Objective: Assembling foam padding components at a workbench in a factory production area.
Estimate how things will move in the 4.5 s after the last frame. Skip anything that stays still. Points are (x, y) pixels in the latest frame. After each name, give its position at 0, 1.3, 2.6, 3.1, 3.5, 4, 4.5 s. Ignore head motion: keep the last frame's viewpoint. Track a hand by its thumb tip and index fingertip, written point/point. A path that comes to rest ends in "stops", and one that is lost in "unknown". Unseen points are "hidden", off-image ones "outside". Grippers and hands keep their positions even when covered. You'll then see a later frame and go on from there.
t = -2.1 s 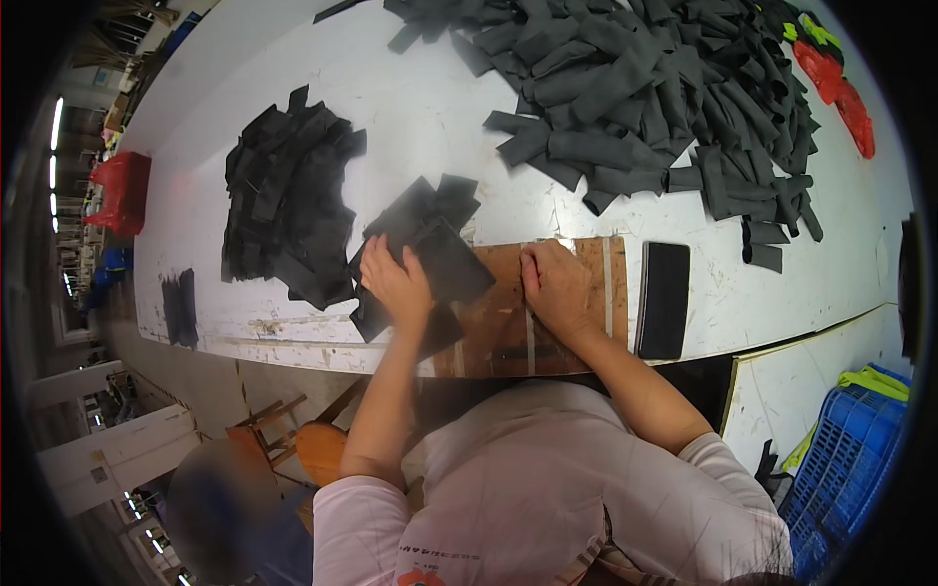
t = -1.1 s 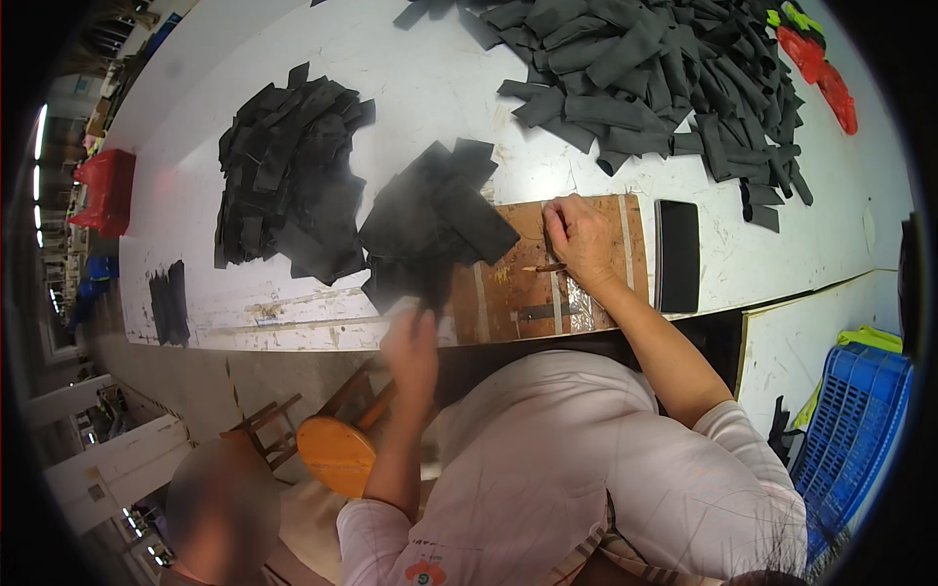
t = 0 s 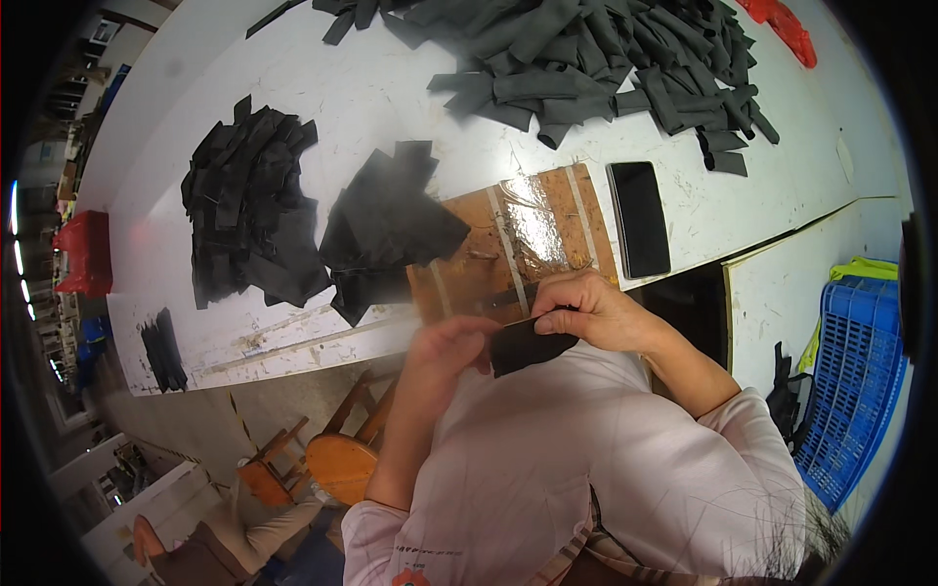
dark gray fabric sleeve: (528, 346) (499, 293) (500, 288) (507, 275) (502, 276) (500, 300) (495, 301)
left hand: (480, 340)/(492, 328) (503, 304)/(494, 296) (486, 310)/(475, 270) (522, 311)/(507, 299) (489, 301)/(487, 294) (497, 313)/(490, 283) (491, 320)/(484, 286)
right hand: (538, 328)/(540, 325) (513, 301)/(515, 291) (535, 283)/(532, 277) (530, 290)/(531, 279) (527, 298)/(524, 288) (516, 301)/(516, 301) (513, 304)/(518, 315)

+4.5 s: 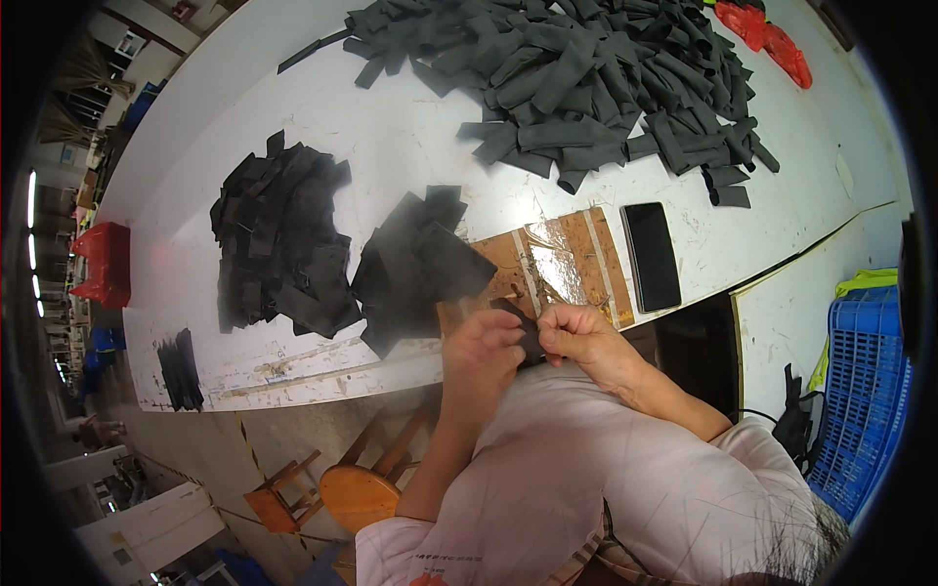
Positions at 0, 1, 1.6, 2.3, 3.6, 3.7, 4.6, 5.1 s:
dark gray fabric sleeve: (523, 333) (522, 376) (518, 298) (518, 300) (496, 303) (470, 303) (516, 300) (499, 302)
left hand: (519, 352)/(512, 320) (496, 378)/(496, 338) (489, 292)/(490, 259) (494, 290)/(495, 259) (493, 306)/(494, 290) (471, 307)/(468, 294) (496, 307)/(496, 279) (453, 300)/(464, 291)
right hand: (539, 336)/(544, 346) (538, 331)/(544, 331) (507, 269)/(518, 283) (509, 270)/(515, 280) (524, 309)/(529, 280) (518, 318)/(527, 292) (537, 301)/(538, 291) (532, 303)/(537, 298)

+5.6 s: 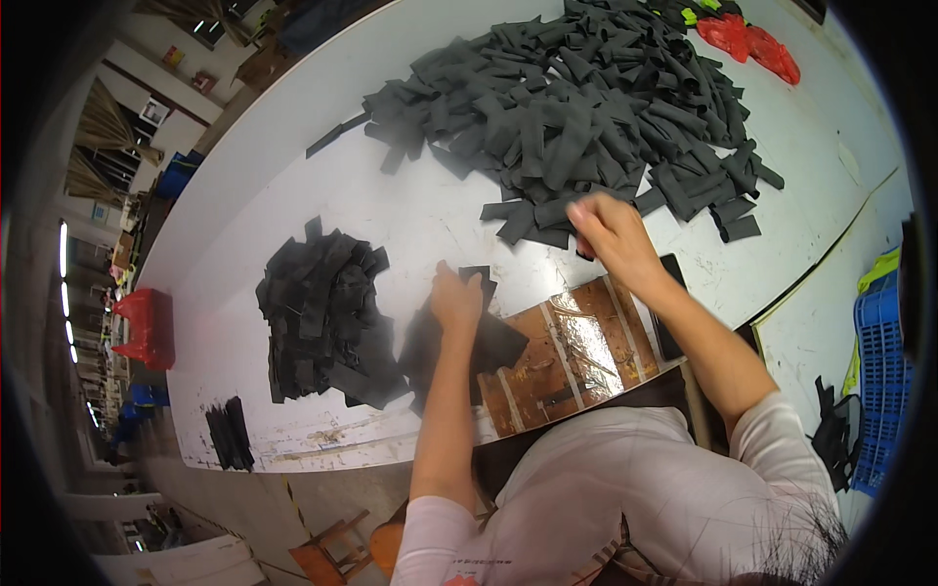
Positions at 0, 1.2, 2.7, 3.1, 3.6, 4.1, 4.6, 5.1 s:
dark gray fabric sleeve: (478, 289) (452, 389) (546, 387) (544, 390) (538, 409) (531, 388) (532, 399) (537, 411)
left hand: (464, 273)/(445, 266) (427, 397)/(427, 391) (534, 407)/(542, 403) (533, 410)/(537, 403) (525, 406)/(523, 398) (538, 408)/(533, 401) (539, 420)/(529, 396) (531, 415)/(519, 387)
right hand: (570, 212)/(580, 230) (523, 415)/(523, 408) (569, 394)/(565, 386) (563, 395)/(563, 388) (556, 412)/(558, 403) (553, 407)/(550, 400) (552, 409)/(554, 407) (544, 405)/(551, 410)

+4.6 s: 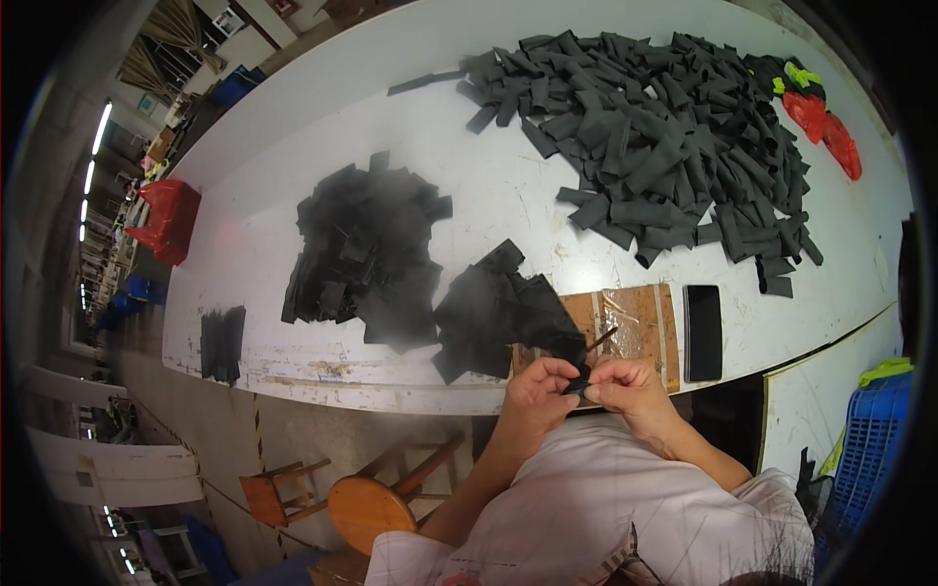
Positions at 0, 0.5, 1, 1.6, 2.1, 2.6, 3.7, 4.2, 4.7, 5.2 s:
dark gray fabric sleeve: (577, 375) (576, 388) (591, 388) (594, 408) (592, 338) (579, 327) (582, 332) (578, 340) (597, 342) (579, 340)
left hand: (576, 399)/(572, 372) (567, 392)/(564, 362) (590, 401)/(590, 370) (583, 403)/(574, 388) (571, 321)/(588, 307) (558, 319)/(571, 304) (569, 332)/(573, 305) (586, 344)/(586, 335) (613, 346)/(615, 332) (545, 327)/(555, 325)
right hand: (589, 392)/(591, 390) (584, 385)/(588, 392) (598, 378)/(597, 378) (602, 397)/(606, 398) (605, 323)/(612, 340) (589, 320)/(597, 335) (591, 327)/(592, 334) (599, 354)/(606, 348) stops

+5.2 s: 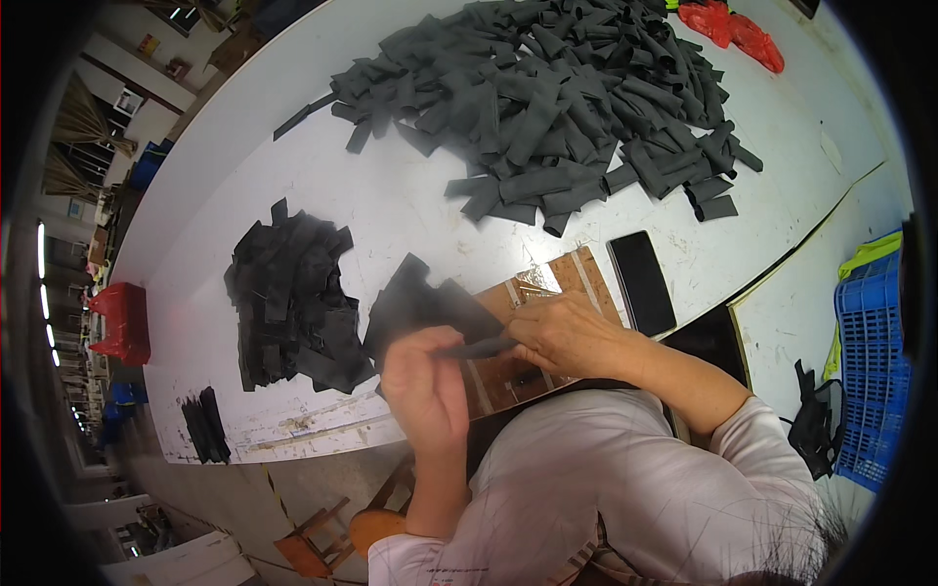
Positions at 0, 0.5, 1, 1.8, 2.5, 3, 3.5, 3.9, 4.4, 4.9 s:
dark gray fabric sleeve: (405, 281) (405, 281) (419, 278) (398, 340) (518, 367) (517, 376) (511, 377) (506, 363) (525, 410) (522, 386)
left hand: (428, 355)/(442, 347) (424, 324)/(432, 318) (412, 271)/(403, 265) (383, 316)/(377, 316) (483, 377)/(476, 370) (502, 377)/(502, 374) (505, 381)/(500, 375) (508, 391)/(497, 370) (513, 413)/(505, 373) (499, 375)/(496, 364)
right hand: (518, 349)/(526, 338) (508, 346)/(530, 341) (549, 294)/(551, 326) (506, 391)/(514, 380) (529, 373)/(526, 361) (545, 377)/(534, 362) (526, 383)/(518, 367) (523, 378)/(522, 378) (522, 380)/(527, 387) (518, 362)/(526, 361)

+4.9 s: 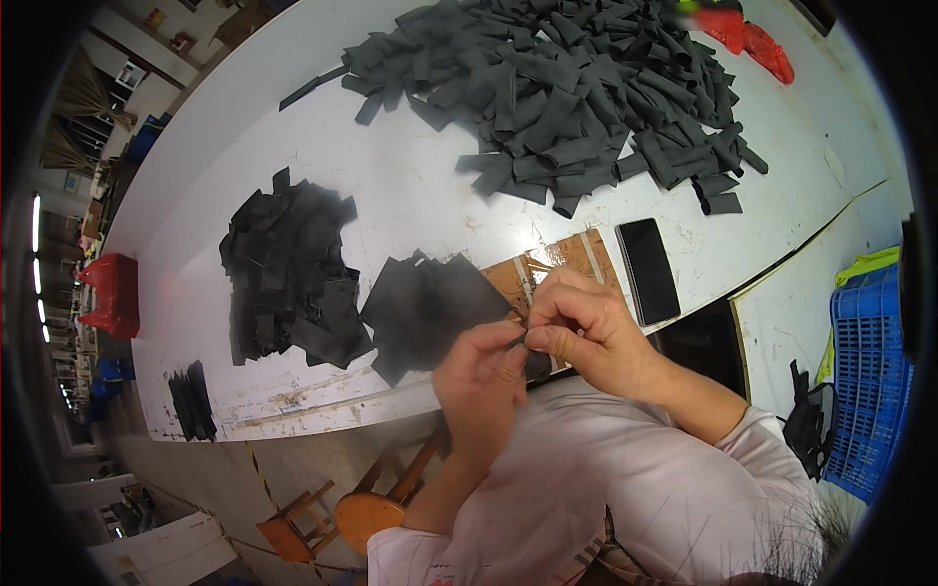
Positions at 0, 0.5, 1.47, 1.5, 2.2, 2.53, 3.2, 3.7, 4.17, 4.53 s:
dark gray fabric sleeve: (535, 359) (506, 321) (513, 314) (512, 311) (517, 306) (517, 318) (463, 261) (511, 216) stops
dark gray fabric sleeve: hidden hidden hidden hidden hidden hidden hidden (450, 305) (445, 313) (518, 414)
left hand: (514, 345)/(511, 333) (479, 312)/(495, 288) (500, 313)/(486, 284) (504, 316)/(493, 289) (547, 310)/(534, 306) (538, 319)/(526, 298) (477, 311)/(463, 300) (481, 315)/(475, 314) (463, 325)/(459, 324) (500, 421)/(496, 408)
right hand: (536, 332)/(543, 331) (518, 294)/(530, 306) (520, 291)/(527, 298) (522, 293)/(529, 296) (536, 325)/(543, 318) (536, 318)/(533, 310) (511, 278)/(536, 279) (538, 332)/(544, 332) (542, 379)/(545, 369) (527, 409)/(528, 385)

